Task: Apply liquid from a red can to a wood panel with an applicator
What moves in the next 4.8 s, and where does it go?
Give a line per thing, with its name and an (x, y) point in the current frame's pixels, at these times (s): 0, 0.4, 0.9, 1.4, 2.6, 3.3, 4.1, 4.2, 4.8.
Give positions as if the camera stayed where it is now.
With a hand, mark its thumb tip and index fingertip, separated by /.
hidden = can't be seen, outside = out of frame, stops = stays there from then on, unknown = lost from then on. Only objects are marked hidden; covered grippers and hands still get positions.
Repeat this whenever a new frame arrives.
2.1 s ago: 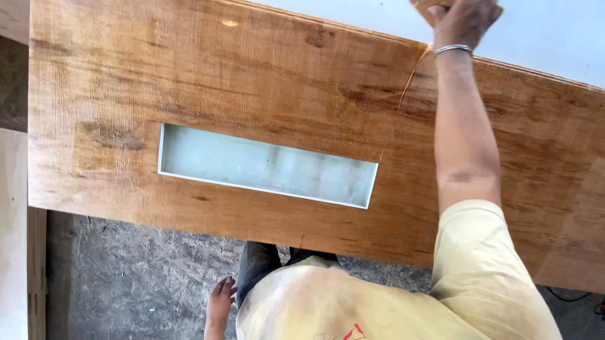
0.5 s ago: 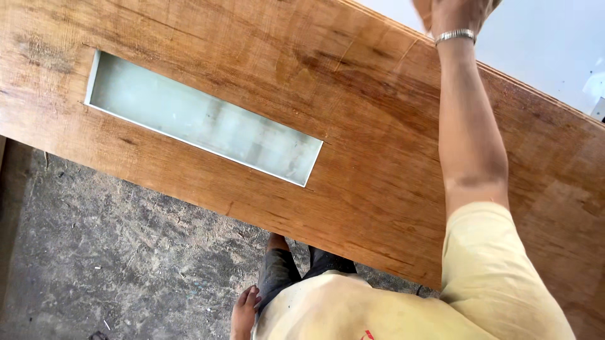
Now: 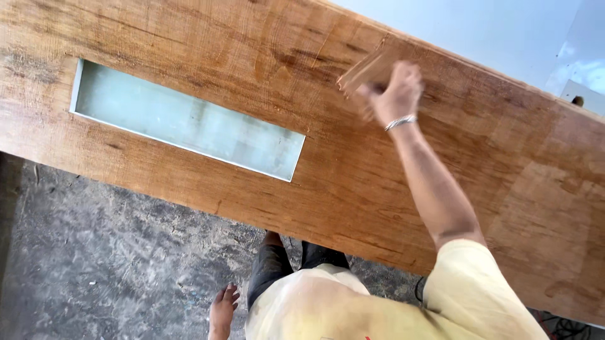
flat brown spreader: (371, 74) (375, 50) outside outside (383, 82) (359, 12) (323, 28) outside (265, 30)
left hand: (231, 283)/(236, 282) (237, 283)/(240, 282) (242, 290)/(246, 290) (226, 273)/(229, 264) (226, 269)/(227, 266) (233, 272)/(236, 272) (216, 265)/(222, 264) (212, 266)/(218, 266) (195, 265)/(205, 266)
right hand: (363, 88)/(396, 65) (368, 59)/(401, 43) outside outside (376, 91)/(405, 71) (358, 27)/(383, 0) (319, 43)/(349, 12) outside (256, 41)/(287, 5)

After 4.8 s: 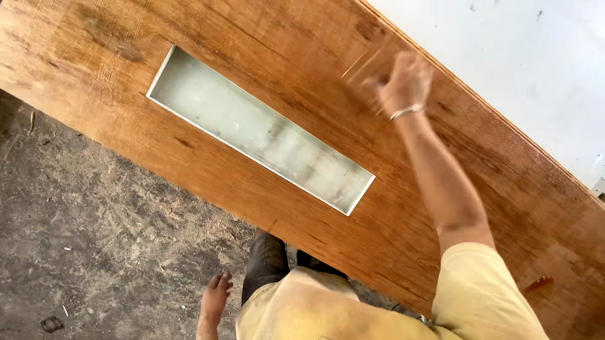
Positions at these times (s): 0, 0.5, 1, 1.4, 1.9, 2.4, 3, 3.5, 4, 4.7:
flat brown spreader: (373, 74) (468, 85) (399, 303) (467, 327) (580, 292) outside (583, 275) (562, 268) outside (581, 288)
left hand: (225, 274)/(232, 275) (219, 275)/(221, 275) (380, 314)/(383, 279) (448, 329)/(446, 325) outside outside outside outside outside outside
right hand: (362, 82)/(403, 58) (467, 75)/(475, 76) (408, 314)/(378, 301) outside/(447, 329) (579, 303)/(582, 290) outside (582, 291)/(587, 271) (564, 284)/(559, 264) outside (583, 303)/(577, 281)

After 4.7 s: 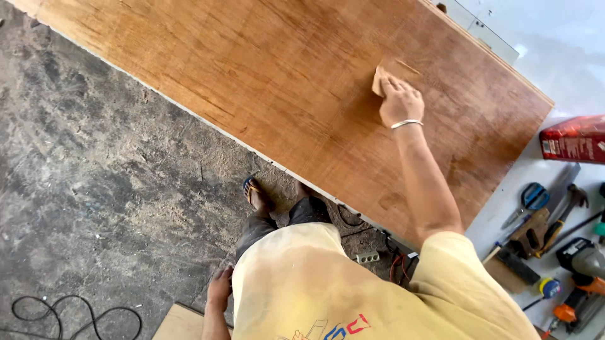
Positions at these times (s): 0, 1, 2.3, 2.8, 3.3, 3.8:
flat brown spreader: (385, 81) (300, 217) (500, 304) (519, 300) (497, 315) (487, 300)
red metal can: (576, 140) (576, 140) outside outside outside (572, 138)
left hand: (231, 268)/(232, 264) (212, 240)/(212, 243) outside outside outside (571, 174)/outside
right hand: (388, 98)/(383, 77) (308, 234)/(301, 219) (495, 310)/(493, 306) (525, 305)/(528, 306) (502, 320)/(507, 319) (469, 305)/(481, 304)

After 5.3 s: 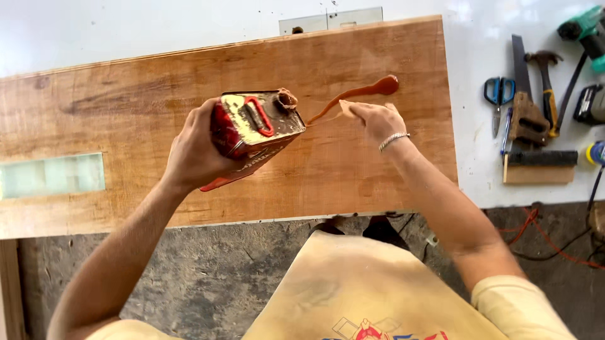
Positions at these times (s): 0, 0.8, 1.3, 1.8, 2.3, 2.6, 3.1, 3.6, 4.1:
flat brown spreader: (351, 110) (486, 198) outside outside (385, 136) (306, 129) (304, 109) (303, 121) (290, 232)
red metal can: (253, 135) (397, 75) (513, 3) (509, 7) (505, 26) stops
left hand: (248, 162)/(220, 96) (434, 95)/(394, 49) (567, 9)/outside (537, 36)/(496, 13) (402, 234)/(392, 227) (295, 305)/(296, 306) (279, 325)/(283, 325) (349, 335)/(353, 333) outside
right hand: (367, 118)/(349, 103) (499, 199)/(494, 183) outside outside (388, 141)/(382, 133) (322, 139)/(301, 128) (317, 121)/(298, 109) (318, 132)/(300, 121) (300, 240)/(284, 228)

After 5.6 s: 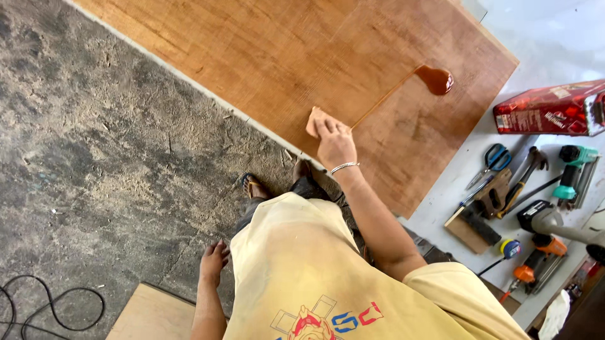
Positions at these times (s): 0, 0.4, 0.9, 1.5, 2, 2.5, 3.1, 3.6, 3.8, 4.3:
flat brown spreader: (321, 124) (324, 155) (465, 27) (423, 59) (327, 167) (472, 79) (474, 44) (368, 167) (350, 190) (447, 131)
left hand: (221, 242)/(222, 241) (191, 249)/(195, 248) (245, 235)/(246, 232) (265, 237)/(261, 234) (228, 265)/(229, 263) (231, 259)/(231, 257) (297, 270)/(296, 268) (279, 274)/(279, 270) (260, 288)/(258, 285) (260, 293)/(256, 290)
right hand: (326, 139)/(318, 118) (322, 168)/(320, 165) (468, 54)/(466, 25) (430, 78)/(422, 61) (327, 181)/(323, 162) (480, 96)/(467, 77) (481, 66)/(469, 47) (369, 180)/(364, 162) (359, 199)/(349, 185) (454, 147)/(448, 130)

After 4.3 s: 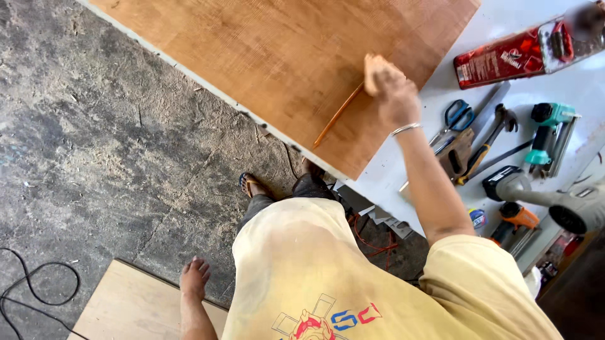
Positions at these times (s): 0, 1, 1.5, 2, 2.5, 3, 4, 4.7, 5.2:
flat brown spreader: (380, 74) (343, 108) (342, 151) (381, 150) outside (297, 148) (347, 141) (434, 35) (379, 63)
left hand: (200, 259)/(198, 256) (245, 251)/(245, 249) (211, 271)/(212, 270) (239, 239)/(235, 239) (257, 242)/(254, 238) (254, 260)/(256, 254) (246, 252)/(245, 250) (244, 260)/(243, 257) (268, 249)/(266, 247)
right hand: (389, 93)/(380, 73) (343, 122)/(335, 103) (348, 160)/(337, 151) (396, 157)/(376, 149) outside (297, 160)/(294, 140) (351, 153)/(341, 137) (435, 45)/(432, 39) (382, 84)/(376, 59)

